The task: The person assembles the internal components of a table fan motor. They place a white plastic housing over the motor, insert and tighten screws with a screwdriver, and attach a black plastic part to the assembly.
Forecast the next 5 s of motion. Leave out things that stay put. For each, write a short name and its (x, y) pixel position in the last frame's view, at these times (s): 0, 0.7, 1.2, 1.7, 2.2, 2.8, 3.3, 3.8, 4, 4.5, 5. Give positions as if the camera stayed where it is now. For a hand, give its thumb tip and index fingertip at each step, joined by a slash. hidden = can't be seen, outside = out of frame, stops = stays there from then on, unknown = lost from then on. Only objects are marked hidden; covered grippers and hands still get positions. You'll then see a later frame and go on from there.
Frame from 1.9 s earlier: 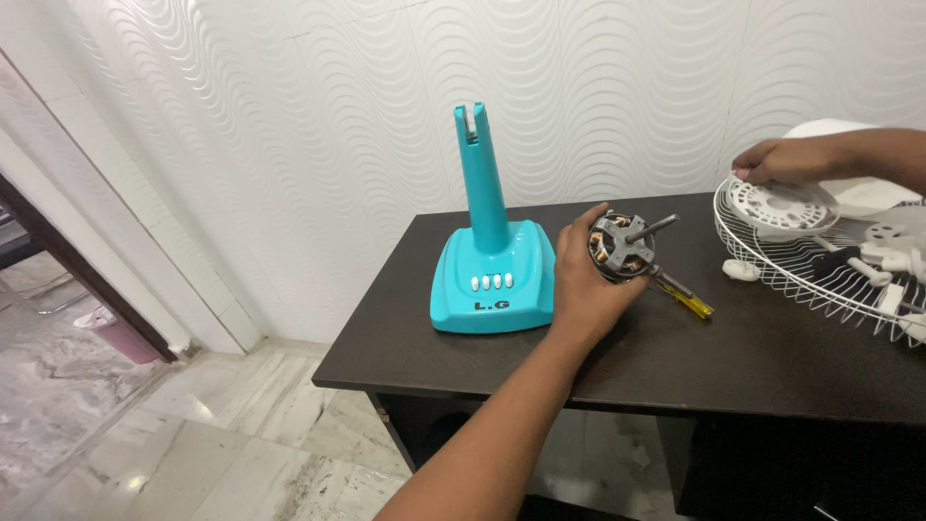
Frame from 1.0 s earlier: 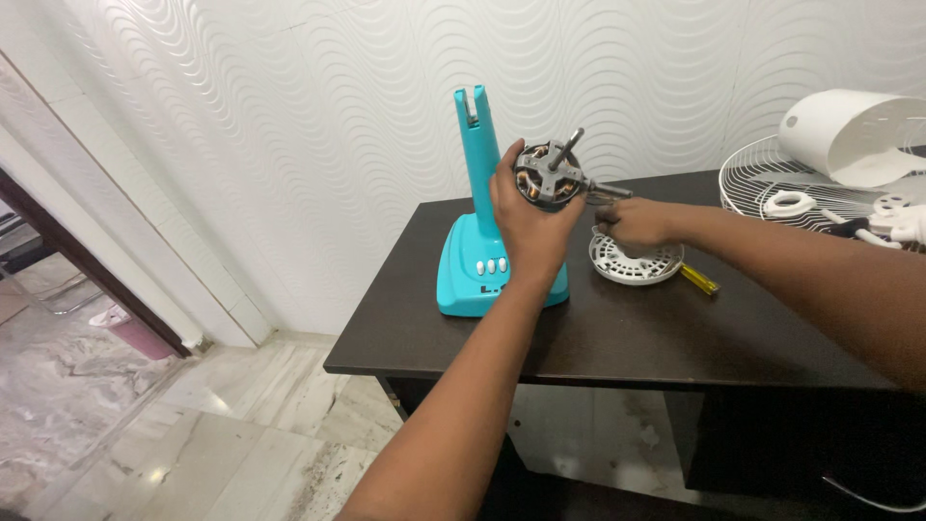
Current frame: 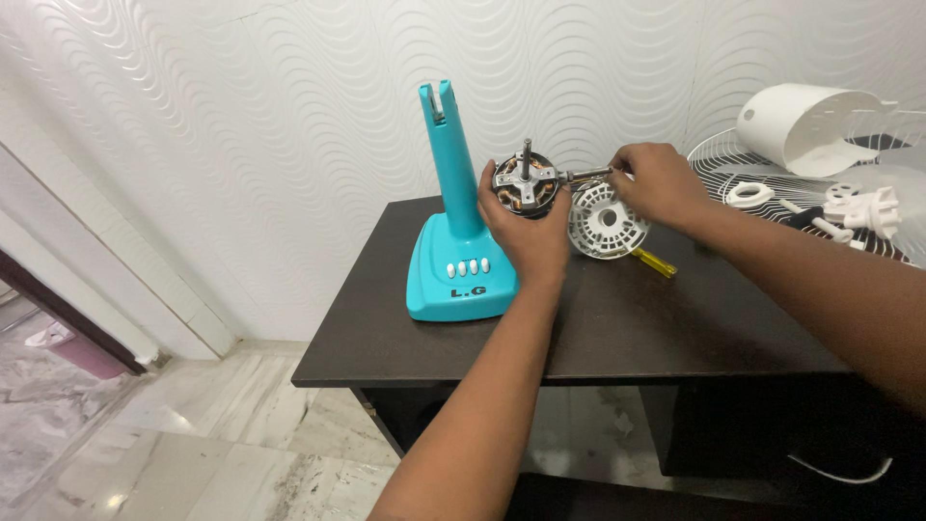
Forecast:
metal fan motor: (525, 185) (522, 184) (523, 184) (518, 184) (516, 182) (488, 176) (490, 191) (499, 200) stops
round white perforated motor cover: (608, 220) (616, 222) (625, 206) (628, 178) (628, 183) (627, 204) (585, 209) stops
small silver screw: hidden hidden hidden hidden hidden (547, 324) (547, 324) (573, 291) (626, 199) (585, 208) (618, 169)
left hand: (568, 185)/(489, 160) (565, 181)/(489, 164) (565, 180)/(489, 164) (562, 177)/(486, 166) (561, 176)/(487, 166) (531, 191)/(473, 138) (531, 211)/(480, 156) (533, 223)/(490, 162) (539, 227)/(497, 165) stops
right hand: (613, 179)/(615, 174) (627, 203)/(644, 195) (655, 211)/(669, 205) (649, 164)/(670, 164) (640, 185)/(641, 164) (632, 212)/(648, 201) (555, 323)/(553, 308) (576, 303)/(577, 295) (624, 205)/(629, 196) (587, 213)/(589, 204) (621, 172)/(618, 171)

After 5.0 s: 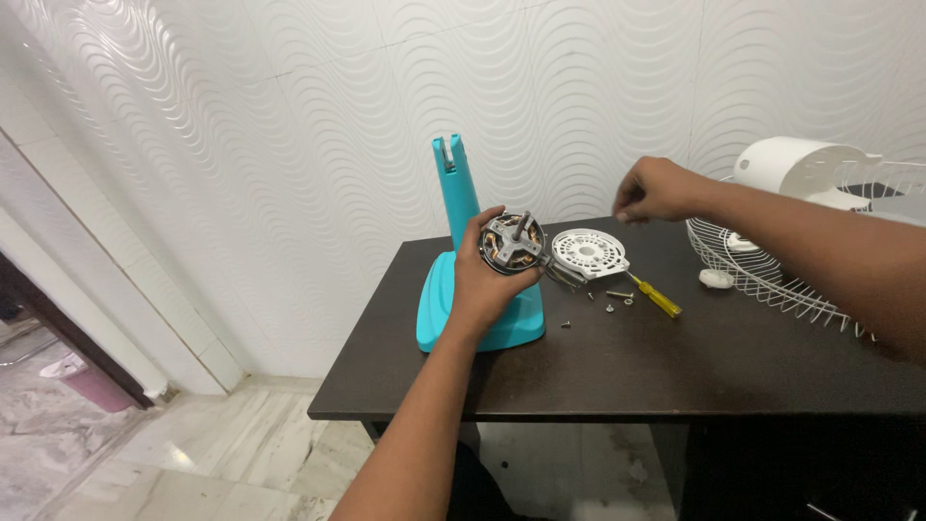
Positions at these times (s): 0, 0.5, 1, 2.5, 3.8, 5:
small silver screw: (618, 216) hidden hidden (659, 263) stops
small silver screw: (566, 324) (566, 324) (566, 324) (640, 212) (661, 258) (661, 258)
right hand: (621, 218)/(619, 217) (665, 263)/(657, 262) (609, 294)/(599, 288) (646, 213)/(645, 205) (648, 228)/(630, 233) (666, 276)/(659, 272)

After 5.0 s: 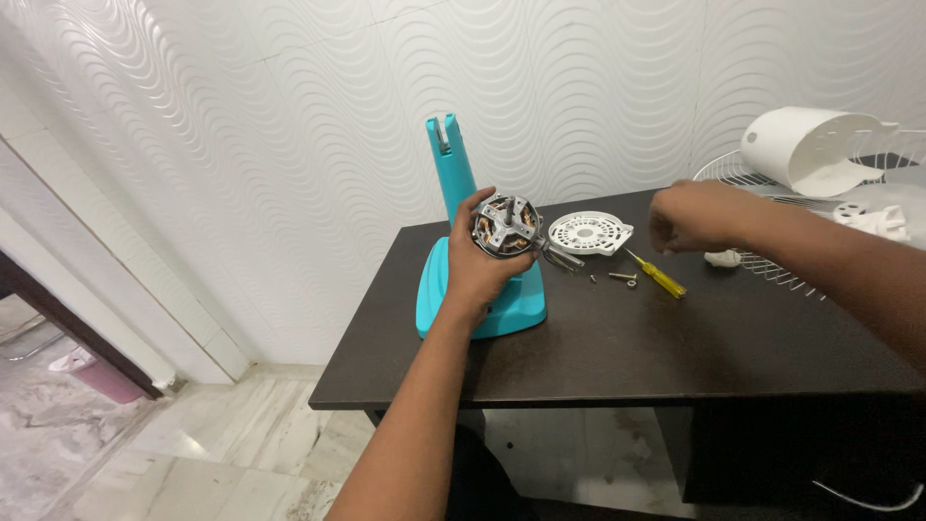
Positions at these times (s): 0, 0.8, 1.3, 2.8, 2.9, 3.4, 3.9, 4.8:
metal fan motor: (505, 227) (508, 227) (509, 227) (506, 228) (506, 228) (511, 229) (567, 209) (583, 230)
round white perforated motor cover: (587, 233) (587, 233) (587, 233) (587, 233) (583, 232) (592, 189) (681, 185) (611, 176)
small dark screw: (593, 278) (596, 279) (599, 277) (673, 246) stops
left hand: (540, 256)/(498, 190) (541, 256)/(499, 192) (543, 255)/(500, 189) (539, 259)/(498, 193) (539, 257)/(499, 191) (539, 259)/(501, 193) (591, 243)/(556, 176) (619, 248)/(557, 206)
right hand: (668, 254)/(662, 250) (612, 276)/(590, 268) (607, 277)/(602, 268) (615, 241)/(613, 216) (595, 254)/(590, 213) (591, 186)/(598, 183) (714, 159)/(694, 184) (619, 178)/(622, 152)

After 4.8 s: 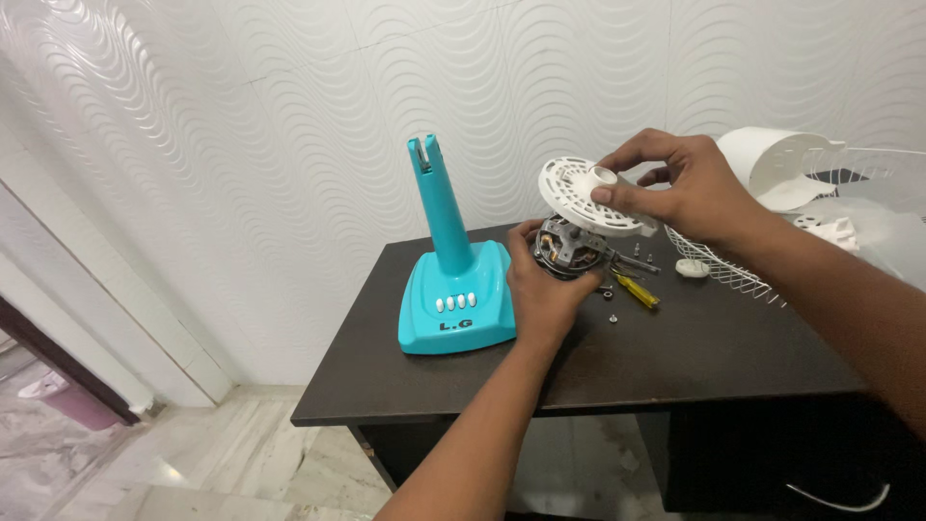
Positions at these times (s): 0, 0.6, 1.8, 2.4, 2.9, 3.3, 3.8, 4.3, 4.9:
round white perforated motor cover: (595, 197) (569, 229) (555, 232) (543, 226) (560, 232) (561, 232) (582, 207) (573, 236) (575, 240)
left hand: (604, 265)/(543, 225) (606, 262)/(516, 215) (589, 262)/(500, 217) (578, 251)/(497, 217) (602, 270)/(498, 214) (604, 266)/(495, 214) (607, 267)/(525, 212) (613, 259)/(559, 210) (613, 267)/(553, 224)
right hand: (602, 198)/(604, 173) (568, 251)/(577, 215) (587, 292)/(598, 168) (611, 290)/(602, 223) (593, 291)/(593, 162) (568, 296)/(555, 202) (590, 253)/(573, 195) (602, 286)/(558, 205) (593, 300)/(555, 206)

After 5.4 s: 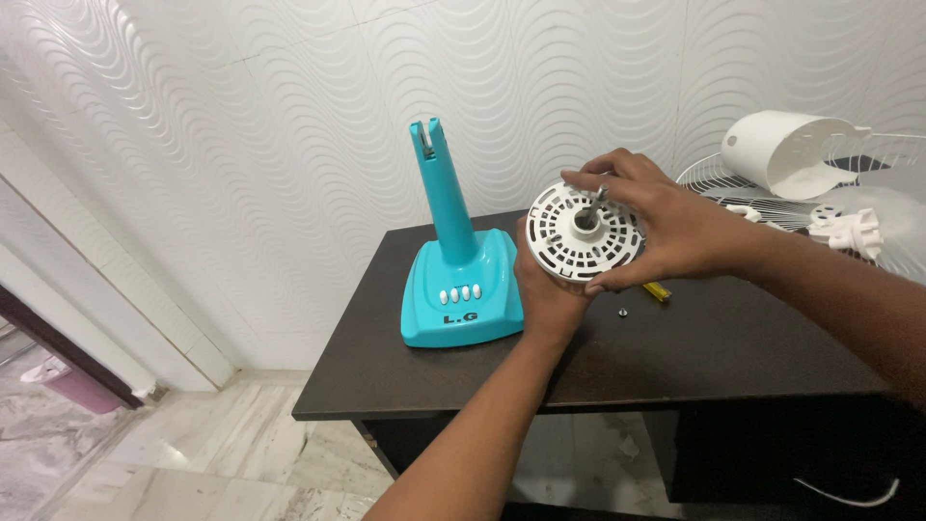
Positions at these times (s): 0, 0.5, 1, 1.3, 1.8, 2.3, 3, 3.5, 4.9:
metal fan motor: (582, 252) (582, 249) (578, 247) (575, 246) (574, 247) (558, 244) (552, 241) stops
round white perforated motor cover: (583, 230) (584, 226) (579, 224) (576, 225) (575, 226) (558, 218) (551, 214) stops
left hand: (625, 256)/(558, 211) (618, 252)/(555, 214) (611, 254)/(550, 212) (612, 255)/(546, 212) (610, 254)/(546, 212) (613, 246)/(538, 206) (609, 238)/(533, 205) stops
right hand: (600, 301)/(560, 177) (600, 294)/(571, 173) (595, 295)/(568, 173) (594, 294)/(566, 172) (591, 293)/(564, 173) (633, 168)/(635, 78) (664, 254)/(655, 246) (644, 237)/(638, 230) (631, 271)/(617, 266)

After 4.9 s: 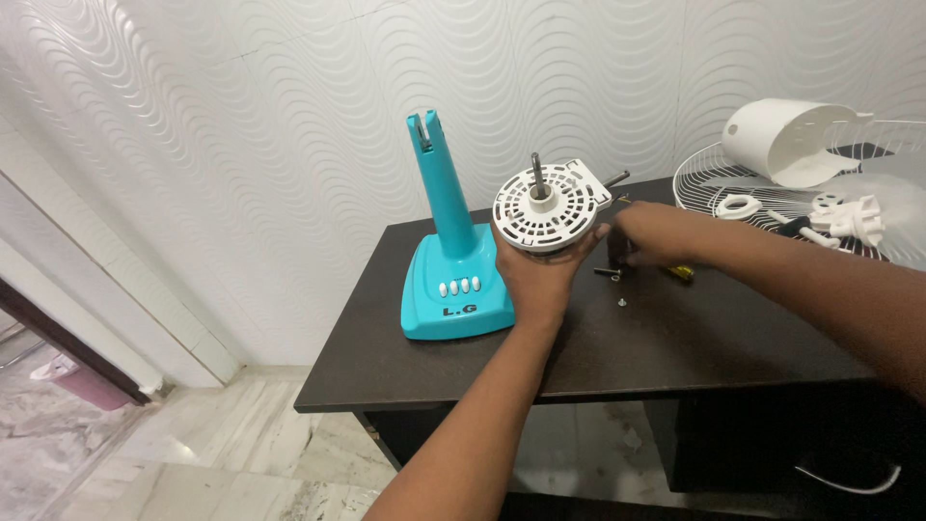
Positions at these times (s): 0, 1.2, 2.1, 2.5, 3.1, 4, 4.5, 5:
metal fan motor: (547, 234) (554, 234) (555, 234) (559, 235) (561, 236) (564, 239) (558, 237) (567, 240)
round white perforated motor cover: (546, 207) (553, 207) (555, 207) (559, 207) (561, 209) (565, 211) (558, 208) (567, 214)
small dark screw: hidden (580, 163) (571, 189) (574, 190) (580, 189) (585, 195) (575, 195) hidden
left hand: (604, 228)/(525, 199) (610, 231)/(532, 197) (610, 232)/(534, 200) (609, 232)/(533, 201) (610, 232)/(534, 206) (614, 233)/(538, 205) (611, 233)/(537, 205) (618, 240)/(548, 206)
right hand: (631, 262)/(617, 257) (594, 161)/(587, 154) (585, 195)/(574, 184) (585, 194)/(575, 183) (586, 193)/(585, 184) (593, 205)/(598, 187) (582, 205)/(593, 188) (613, 148)/(615, 141)

